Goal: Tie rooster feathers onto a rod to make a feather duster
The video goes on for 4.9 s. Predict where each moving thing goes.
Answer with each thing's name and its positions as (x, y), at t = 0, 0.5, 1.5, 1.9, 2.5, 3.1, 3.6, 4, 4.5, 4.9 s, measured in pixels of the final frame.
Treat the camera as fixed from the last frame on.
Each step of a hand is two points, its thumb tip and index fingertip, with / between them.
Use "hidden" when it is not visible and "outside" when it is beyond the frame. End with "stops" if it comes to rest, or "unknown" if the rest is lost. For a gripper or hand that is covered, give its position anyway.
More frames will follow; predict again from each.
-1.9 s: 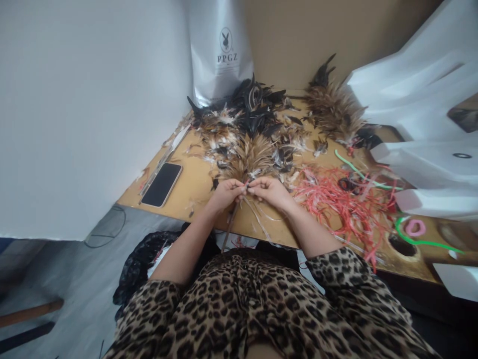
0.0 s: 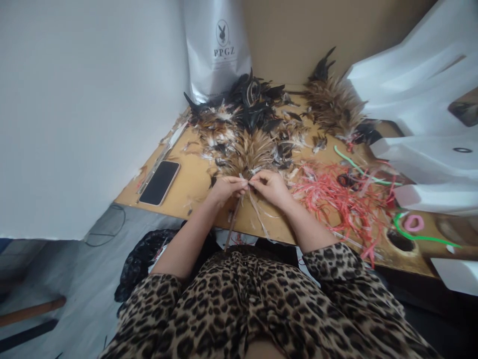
left hand: (249, 184)/(248, 183) (247, 183)/(246, 181) (248, 184)/(241, 173) (244, 183)/(241, 176) (247, 185)/(248, 185) (245, 183)/(248, 183) (246, 186)/(249, 185) (247, 186)/(246, 185) (248, 186)/(245, 184) (247, 184)/(243, 183)
right hand: (251, 182)/(251, 184) (248, 188)/(246, 189) (244, 187)/(245, 187) (247, 182)/(250, 184) (248, 180)/(251, 183) (257, 174)/(255, 173) (253, 178)/(251, 180) (247, 184)/(247, 184) stops

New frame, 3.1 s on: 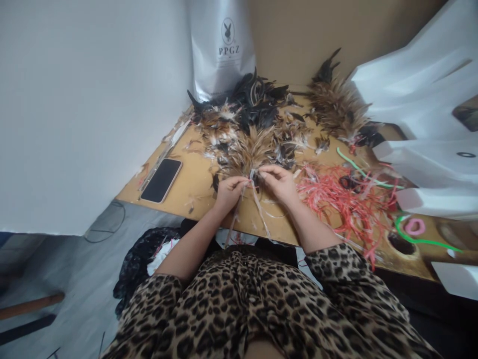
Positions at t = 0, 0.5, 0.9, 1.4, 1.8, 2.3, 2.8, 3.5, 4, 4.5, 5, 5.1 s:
pale plastic binding string: (259, 206) (259, 207) (259, 207) (259, 208) (259, 208) (261, 208) (264, 211) stops
right hand: (260, 174)/(258, 173) (256, 178)/(253, 179) (250, 183)/(250, 184) (251, 185)/(248, 185) (249, 186)/(250, 187) (251, 185)/(253, 189) (252, 183)/(255, 186) (250, 187)/(251, 188) (249, 187)/(251, 188) (250, 184)/(252, 183) stops

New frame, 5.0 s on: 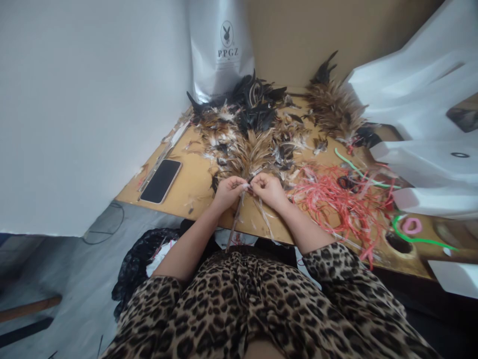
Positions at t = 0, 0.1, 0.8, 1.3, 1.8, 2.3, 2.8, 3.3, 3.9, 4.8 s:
brown and black feather duster on a rod: (252, 152) (252, 152) (252, 152) (251, 151) (251, 152) (252, 153) (252, 156) (251, 156) (261, 146) (265, 140)
pale plastic binding string: (264, 213) (265, 214) (266, 213) (272, 210) (279, 207) (274, 217) (270, 218) (270, 219) (271, 216) (275, 217)
left hand: (249, 186)/(246, 185) (249, 186)/(246, 186) (250, 187)/(247, 186) (249, 186)/(246, 186) (249, 187)/(246, 187) (250, 189)/(247, 189) (251, 193)/(253, 194) (245, 196)/(244, 194) (254, 187)/(250, 188) (246, 181)/(243, 188)
right hand: (251, 185)/(252, 187) (250, 185)/(249, 184) (252, 183)/(252, 185) (258, 179)/(257, 177) (268, 171)/(268, 169) (263, 181)/(265, 186) (244, 184)/(255, 193) (249, 190)/(254, 194) (253, 181)/(253, 186) (257, 188)/(258, 189)

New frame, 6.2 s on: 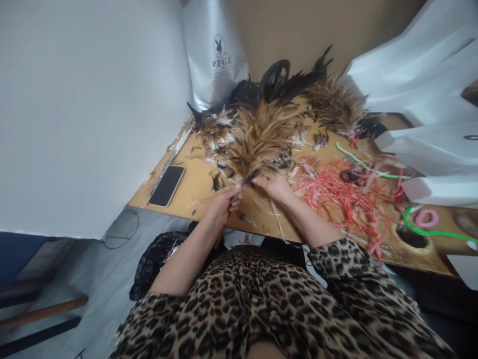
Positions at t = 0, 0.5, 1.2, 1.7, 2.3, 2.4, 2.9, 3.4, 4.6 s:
brown and black feather duster on a rod: (263, 131) (264, 121) (294, 113) (280, 117) (270, 115) (260, 116) (223, 122) (235, 125) (252, 122)
pale plastic binding string: (276, 214) (274, 216) (276, 212) (275, 214) (275, 212) (275, 212) (264, 208) (258, 207) (266, 209)
left hand: (243, 186)/(243, 190) (244, 175)/(243, 174) (261, 177)/(257, 168) (251, 173)/(252, 166) (252, 171)/(252, 177) (249, 171)/(248, 178) (222, 178)/(222, 180) (235, 177)/(236, 180) (247, 178)/(246, 181)
right hand: (251, 180)/(253, 182) (246, 176)/(246, 180) (256, 167)/(257, 172) (251, 170)/(251, 171) (252, 170)/(252, 173) (253, 169)/(252, 175) (250, 174)/(250, 173) (260, 168)/(253, 166) (259, 166)/(252, 161)

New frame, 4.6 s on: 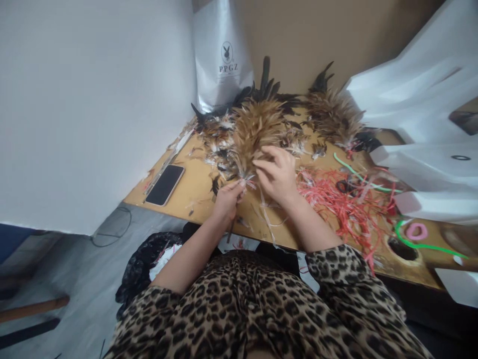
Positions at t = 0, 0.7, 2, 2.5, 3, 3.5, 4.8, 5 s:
brown and black feather duster on a rod: (257, 128) (264, 129) (273, 120) (294, 101) (296, 118) (302, 108) (267, 106) (270, 106)
pale plastic binding string: (265, 213) (267, 226) (308, 170) (305, 217) (299, 215) (301, 208) (283, 198) (282, 198)
left hand: (248, 182)/(246, 185) (243, 180)/(243, 179) (207, 173)/(205, 177) (271, 160)/(266, 165) (279, 158)/(276, 162) (284, 163)/(283, 156) (260, 154)/(257, 155) (261, 155)/(258, 155)
right hand: (261, 171)/(253, 165) (246, 188)/(242, 194) (300, 166)/(304, 170) (268, 163)/(265, 165) (278, 165)/(275, 169) (283, 158)/(282, 161) (316, 157)/(322, 156) (318, 152)/(321, 155)

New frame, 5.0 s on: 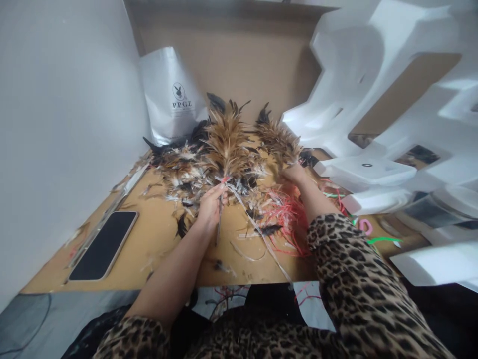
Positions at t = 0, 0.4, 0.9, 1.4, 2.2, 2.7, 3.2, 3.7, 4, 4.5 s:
brown and black feather duster on a rod: (227, 139) (228, 138) (235, 141) (236, 138) (242, 134) (251, 138) (241, 144) (261, 141) (245, 129) (236, 142)
pale plastic binding string: (257, 227) (255, 228) (256, 229) (256, 228) (257, 244) (256, 239) stops
small tuft of brown feathers: (282, 165) (246, 165) (237, 171) hidden hidden hidden hidden hidden hidden hidden
right hand: (277, 173)/(280, 176) (243, 180)/(246, 183) (229, 188)/(234, 190) (230, 189)/(233, 186) (219, 186)/(222, 189) (227, 182)/(231, 189) (228, 184)/(233, 190) unknown

